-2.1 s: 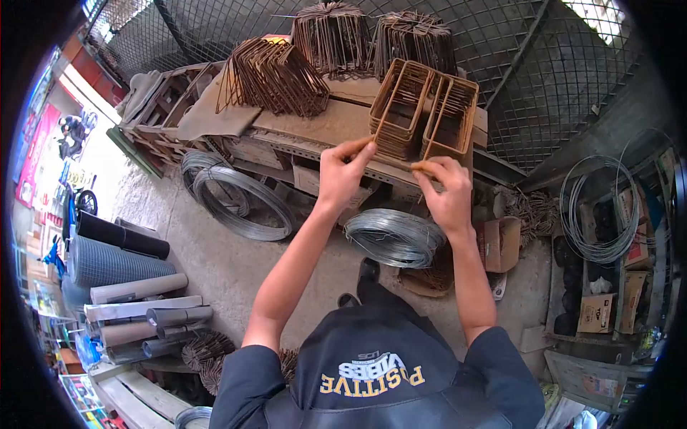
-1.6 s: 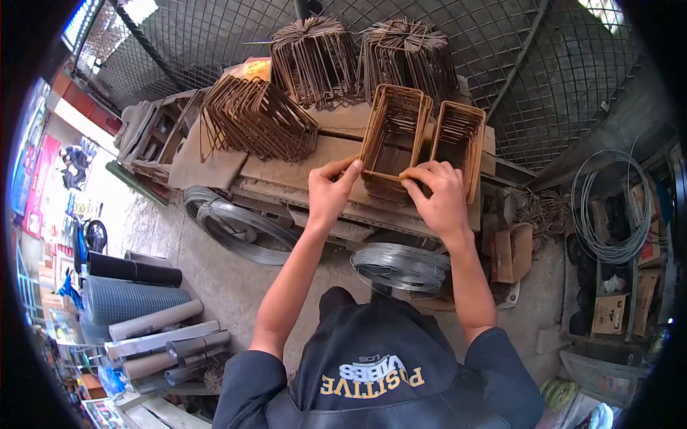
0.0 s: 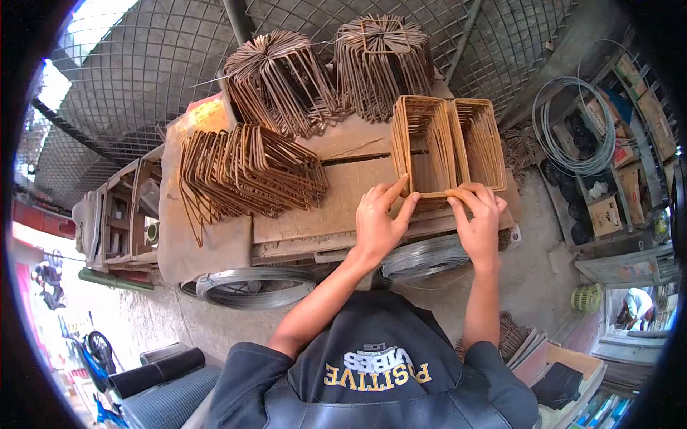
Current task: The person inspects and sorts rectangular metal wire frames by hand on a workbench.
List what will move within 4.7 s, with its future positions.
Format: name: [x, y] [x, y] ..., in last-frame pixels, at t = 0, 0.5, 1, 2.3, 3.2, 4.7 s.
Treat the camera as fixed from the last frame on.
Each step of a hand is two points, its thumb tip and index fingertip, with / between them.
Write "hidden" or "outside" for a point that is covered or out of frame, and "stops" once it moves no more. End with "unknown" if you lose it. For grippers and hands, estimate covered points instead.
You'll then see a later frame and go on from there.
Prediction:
thin tie wire: [357, 147] [357, 147] [357, 147] [335, 157] stops
left hand: [415, 197]/[404, 176] [266, 242]/[259, 229] [173, 219]/[181, 218] [200, 232]/[187, 214] [191, 213]/[187, 202] [171, 166]/[181, 168]
right hand: [453, 200]/[454, 193] [429, 212]/[426, 200] [340, 174]/[338, 161] [330, 154]/[334, 154] stops

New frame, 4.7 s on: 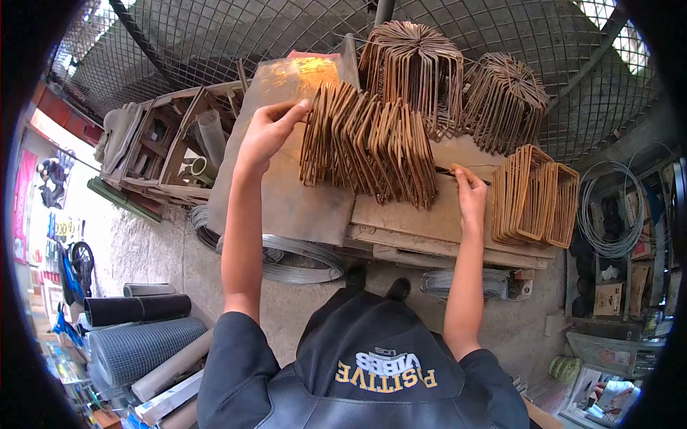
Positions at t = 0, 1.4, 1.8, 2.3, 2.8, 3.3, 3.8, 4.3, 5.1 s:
thin tie wire: [442, 168] [446, 154] [457, 164] [457, 170] [469, 172] hidden hidden hidden [481, 141]
left hand: [308, 104]/[307, 111] [272, 136]/[273, 133] [285, 97]/[295, 95] [355, 101]/[333, 69] [383, 118]/[321, 54] [390, 118]/[344, 53] unknown
right hand: [457, 168]/[453, 165] [470, 162]/[470, 148] [505, 182]/[512, 170] [495, 187]/[499, 176] [490, 190]/[501, 178] [488, 207]/[493, 191] [549, 238]/[554, 233] [485, 185]/[481, 174] [548, 152]/[545, 142]

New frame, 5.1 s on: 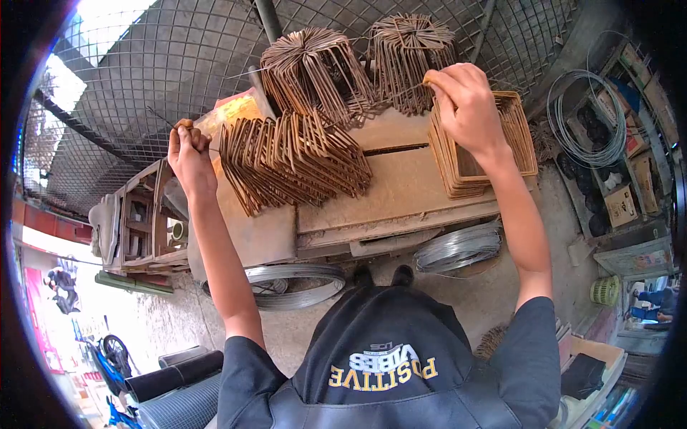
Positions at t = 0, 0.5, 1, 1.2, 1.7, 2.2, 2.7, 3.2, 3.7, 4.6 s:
bundle of rusty rectangular wire frames: [293, 161] [298, 150] [319, 140] [330, 137] [335, 143] [339, 144] [339, 145] [335, 148] [337, 147] [345, 144]
thin tie wire: [360, 112] [336, 98] [362, 84] [378, 88] [386, 101] [409, 111] hidden hidden hidden hidden
rusty rectangular wire frame: [472, 145] [472, 145] [472, 145] [472, 145] [472, 145] [472, 145] [472, 145] [467, 134] [470, 132] [431, 134]
left hand: [182, 125]/[191, 120] [181, 110]/[189, 105] [211, 77]/[220, 72] [229, 78]/[237, 75] [249, 89]/[264, 86] [297, 96]/[288, 81] [323, 108]/[301, 86] [325, 111]/[298, 88] [327, 110]/[306, 91] [327, 113]/[306, 92]
right hand: [438, 85]/[429, 76] [434, 29]/[427, 16] [473, 17]/[472, 7] [488, 26]/[487, 18] [492, 68]/[485, 62] [462, 103]/[457, 99] [499, 117]/[493, 111] [500, 167]/[499, 184] [510, 156]/[507, 164] [456, 126]/[461, 127]

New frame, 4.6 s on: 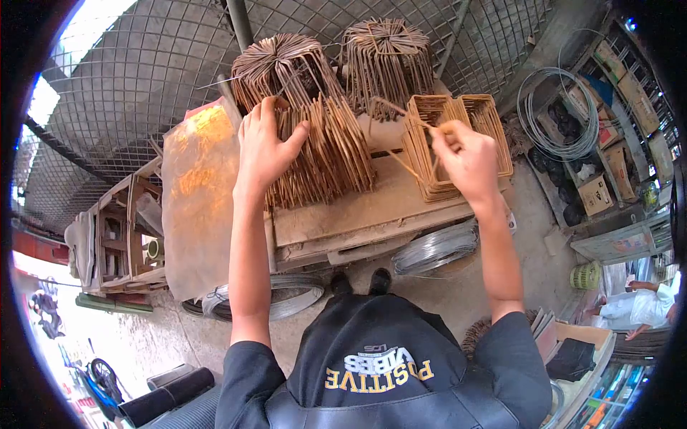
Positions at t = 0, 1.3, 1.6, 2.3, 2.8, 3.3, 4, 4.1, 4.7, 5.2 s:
bundle of rusty rectangular wire frames: [318, 152] [310, 150] [319, 148] [332, 151] [332, 152] [322, 151] stops
rusty rectangular wire frame: [408, 142] [358, 138] [358, 141] hidden hidden hidden hidden hidden hidden hidden
rusty rectangular wire frame: hidden [439, 139] [439, 139] [437, 140] [440, 140] [443, 128] [419, 152] [406, 149] [363, 140] [362, 140]
right hand: [434, 134]/[438, 134] [364, 143]/[366, 124] [358, 135]/[359, 124] [470, 172]/[473, 192] [474, 169]/[472, 187] [471, 148]/[470, 162] [411, 121]/[419, 126] [392, 113]/[401, 120] [372, 136]/[368, 123] [369, 143]/[369, 134]

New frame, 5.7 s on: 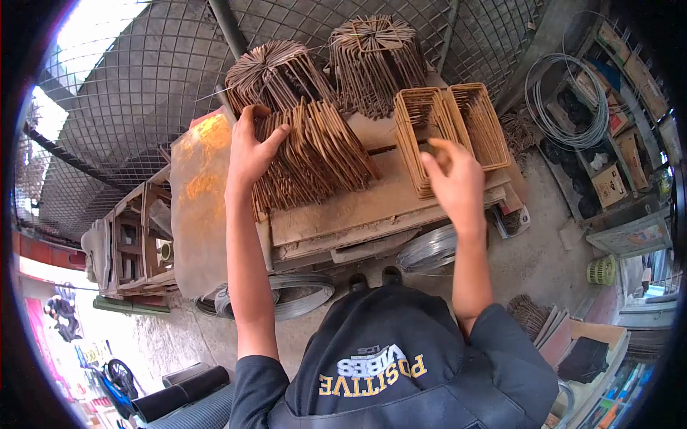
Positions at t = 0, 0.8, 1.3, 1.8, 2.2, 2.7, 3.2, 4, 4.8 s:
rusty rectangular wire frame: [432, 133] [431, 136] [437, 128] [400, 138] [385, 137] [363, 132] [357, 142] [356, 137] [347, 140]
right hand: [425, 154]/[434, 143] [462, 164]/[468, 172] [476, 141]/[475, 148] [425, 129]/[428, 130] [374, 103]/[380, 105] [352, 100]/[351, 99] [357, 145]/[353, 128] [363, 139]/[362, 132] [339, 124]/[342, 121]

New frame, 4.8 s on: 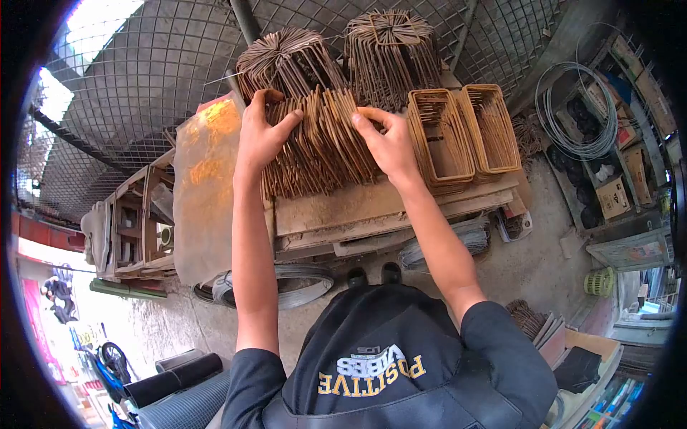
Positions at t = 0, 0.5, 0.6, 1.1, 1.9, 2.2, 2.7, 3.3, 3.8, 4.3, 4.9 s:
rusty rectangular wire frame: [442, 135] [442, 135] [442, 135] [442, 134] [430, 144] [408, 127] [371, 130] [362, 131] hidden hidden hidden
right hand: [353, 115]/[355, 113] [396, 143]/[406, 128] [448, 151]/[458, 141] [473, 161]/[478, 166] [449, 121]/[449, 121] [394, 97]/[394, 95] [376, 133]/[379, 116] [370, 136]/[371, 126] [431, 157]/[435, 144] [473, 166]/[477, 173] [490, 150]/[488, 154]

